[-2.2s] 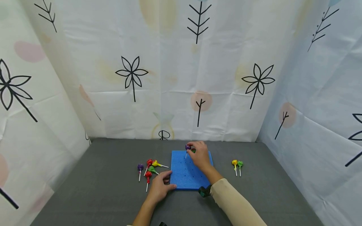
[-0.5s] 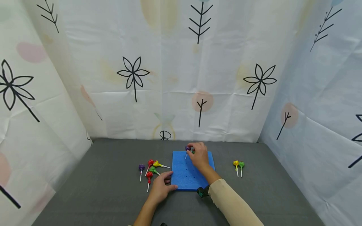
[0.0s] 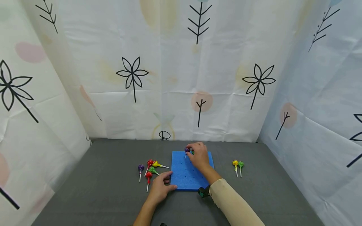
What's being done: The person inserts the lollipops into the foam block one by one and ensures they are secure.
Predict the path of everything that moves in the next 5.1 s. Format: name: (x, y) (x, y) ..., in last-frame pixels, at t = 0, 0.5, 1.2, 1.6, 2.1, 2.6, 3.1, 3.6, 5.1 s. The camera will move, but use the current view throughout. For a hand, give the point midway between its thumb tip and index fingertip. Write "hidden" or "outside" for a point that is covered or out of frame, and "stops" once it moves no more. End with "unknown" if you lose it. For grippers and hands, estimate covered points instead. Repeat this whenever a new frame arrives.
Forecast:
right hand: (185, 151) (185, 152) (185, 153) (185, 152) (189, 150) (198, 153) (208, 156) (217, 158) (233, 162)

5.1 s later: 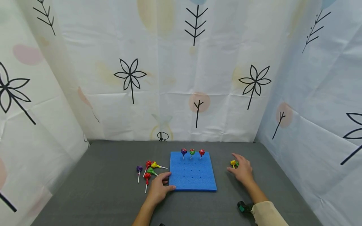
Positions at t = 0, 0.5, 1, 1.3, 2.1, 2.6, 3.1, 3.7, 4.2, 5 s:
green lollipop: (238, 165) (238, 165) (238, 165) (238, 165) (237, 166) (235, 165) (229, 163) (221, 161) (217, 157) (207, 152)
right hand: (231, 162) (235, 163) (237, 164) (237, 164) (237, 164) (235, 161) (229, 159) (222, 158) (217, 156) (206, 151)

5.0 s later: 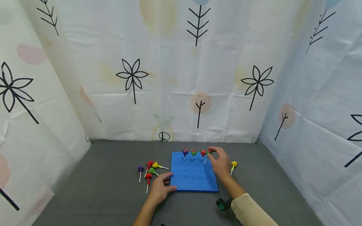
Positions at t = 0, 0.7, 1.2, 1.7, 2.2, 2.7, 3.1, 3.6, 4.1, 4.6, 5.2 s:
green lollipop: (209, 153) (201, 153) (199, 154) (199, 154) (199, 154) (198, 155) stops
right hand: (208, 152) (200, 152) (198, 153) (197, 154) (198, 154) (196, 154) (196, 154) (197, 154) (203, 155) (213, 158) (223, 161)

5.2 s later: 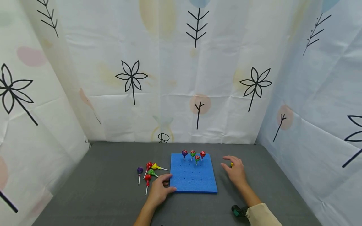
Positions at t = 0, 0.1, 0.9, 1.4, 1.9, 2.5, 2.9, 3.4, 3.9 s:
right hand: (222, 162) (224, 162) (230, 164) (231, 164) (232, 164) (232, 164) (232, 165) (230, 164) (228, 162)

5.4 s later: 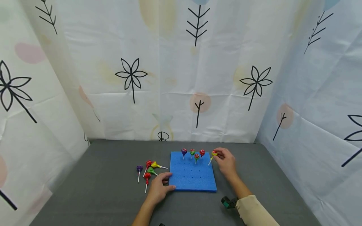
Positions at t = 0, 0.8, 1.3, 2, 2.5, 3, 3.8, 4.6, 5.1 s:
yellow lollipop: (214, 155) (206, 154) (204, 155) (203, 156) stops
right hand: (214, 154) (205, 154) (203, 154) (202, 157) (201, 156) (202, 157) (206, 159) (210, 167) (210, 172)

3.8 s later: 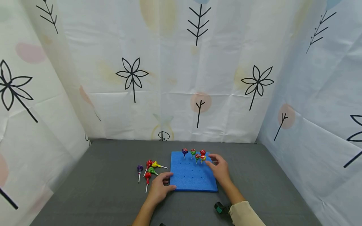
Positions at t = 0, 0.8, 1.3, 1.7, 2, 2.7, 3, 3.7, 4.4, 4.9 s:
left hand: (174, 182) (174, 182) (174, 182) (173, 181) (173, 180) (169, 174) (163, 168) (149, 159) (141, 163) (143, 167)
right hand: (207, 159) (211, 167) (211, 172) stops

